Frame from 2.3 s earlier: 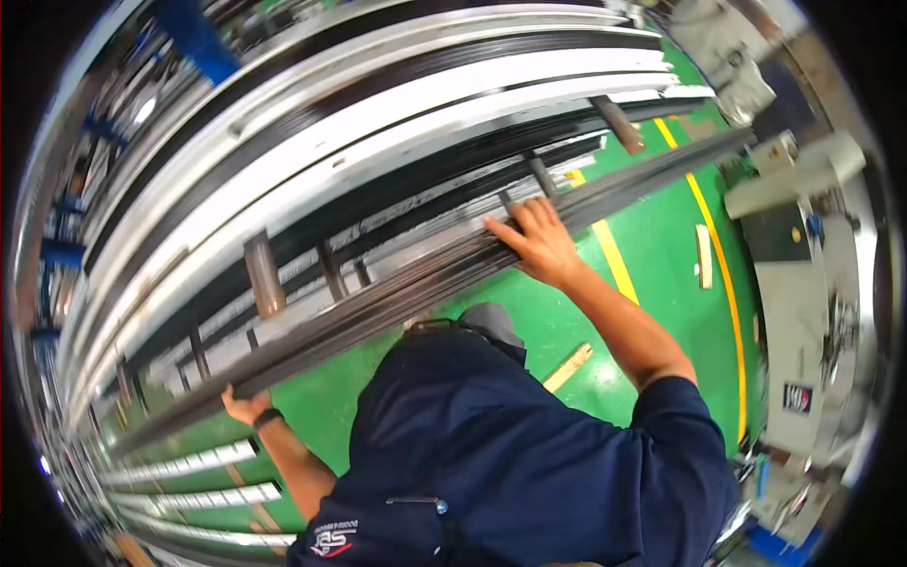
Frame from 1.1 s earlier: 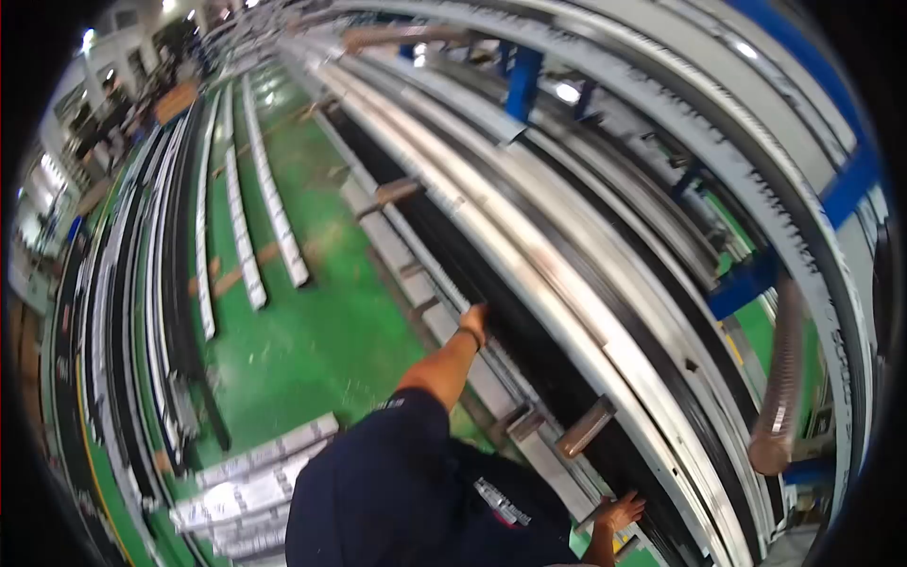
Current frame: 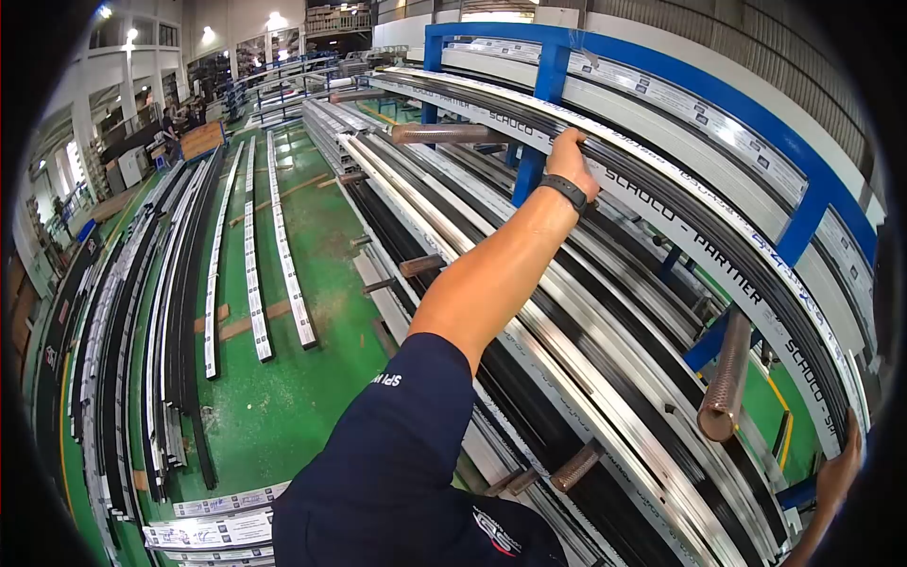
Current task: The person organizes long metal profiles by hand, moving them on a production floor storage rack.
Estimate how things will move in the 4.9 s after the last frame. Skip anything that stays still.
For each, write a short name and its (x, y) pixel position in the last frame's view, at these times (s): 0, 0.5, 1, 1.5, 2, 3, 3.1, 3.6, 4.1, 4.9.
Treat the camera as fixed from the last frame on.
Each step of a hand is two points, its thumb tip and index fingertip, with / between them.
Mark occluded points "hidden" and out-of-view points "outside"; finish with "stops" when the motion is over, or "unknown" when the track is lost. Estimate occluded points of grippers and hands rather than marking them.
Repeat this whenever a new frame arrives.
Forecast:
long dark profile with printed tape: (694, 215) (730, 164) (642, 315) (512, 447) (486, 452) (521, 457) (525, 450) (515, 405) hidden hidden
long white-wrapped profile with blue writing: (730, 210) (730, 210) (730, 210) (730, 210) (730, 210) (730, 210) (730, 210) (730, 210) (730, 210) (706, 215)
left hand: (582, 129)/(594, 129) (577, 56)/(592, 57) unknown

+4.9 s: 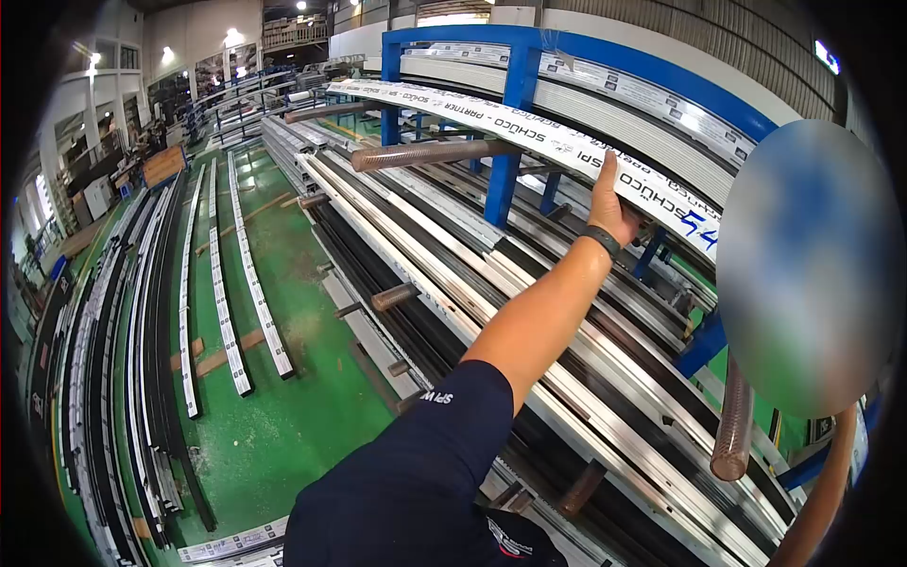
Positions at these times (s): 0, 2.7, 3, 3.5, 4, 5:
long white-wrapped profile with blue writing: (687, 213) hidden (674, 317) (590, 493) (572, 364) (574, 349)
left hand: (608, 149)/(634, 153) (270, 66)/(341, 25) (258, 140)/(334, 93) (319, 293)/(392, 252) (410, 237)/(440, 229) (472, 248)/(495, 254)
right hand: (821, 382)/(832, 330) (776, 242)/(806, 146) unknown

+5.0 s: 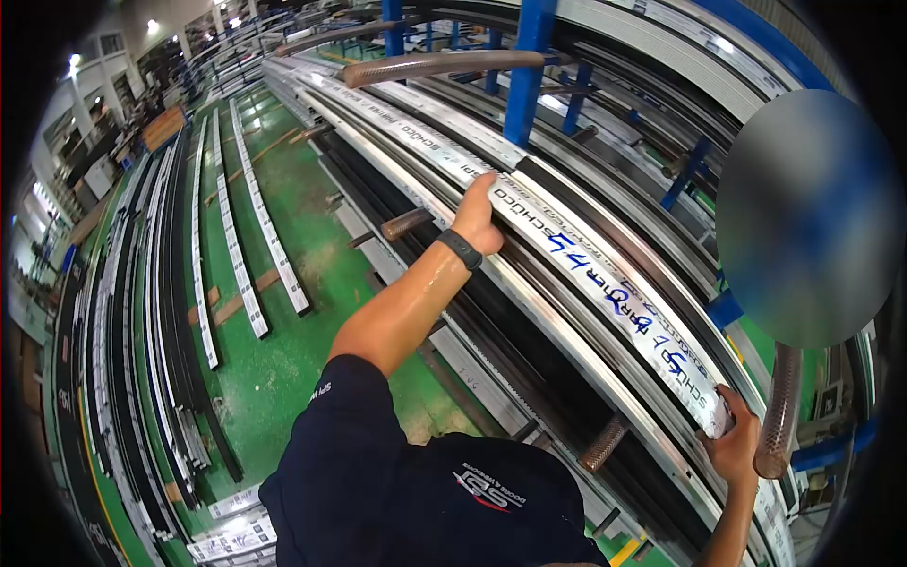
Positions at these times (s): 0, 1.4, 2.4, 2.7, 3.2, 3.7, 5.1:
long white-wrapped profile with blue writing: (602, 283) (604, 306) hidden hidden hidden hidden hidden
left hand: (497, 170)/(521, 177) (515, 251)/(540, 256) (458, 560)/(442, 566) outside outside (351, 544)/(365, 555) outside
right hand: (701, 439)/(723, 388) (693, 443)/(725, 409) (717, 346)/(744, 307) (721, 293)/(746, 249) (509, 535)/(479, 518) (375, 531)/(339, 512) outside

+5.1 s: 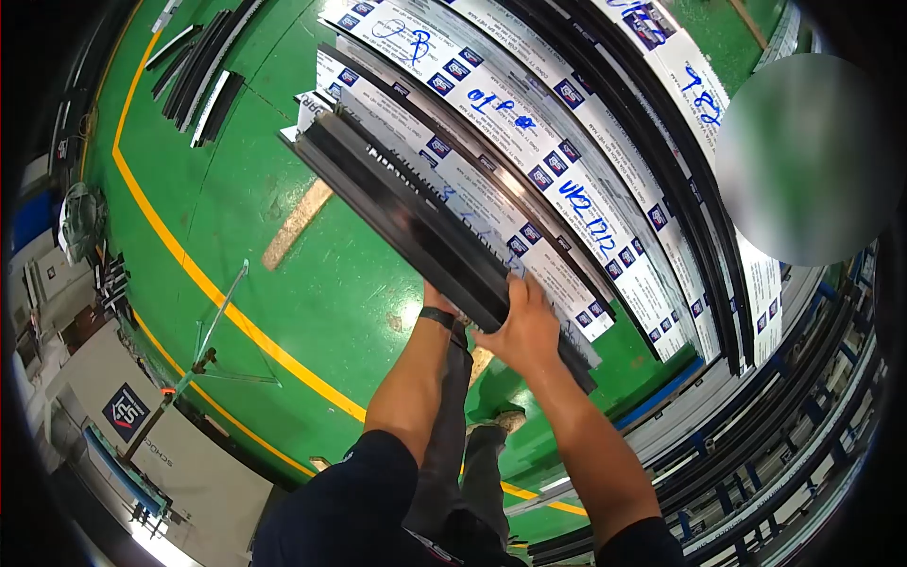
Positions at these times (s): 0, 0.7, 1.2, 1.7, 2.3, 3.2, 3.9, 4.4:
short black profile bundle with white tape: (437, 234) (737, 444) hidden hidden hidden hidden hidden hidden
left hand: (427, 255)/(459, 247) (639, 284)/(673, 266) unknown
right hand: (482, 330)/(514, 276) (651, 485)/(735, 437) unknown

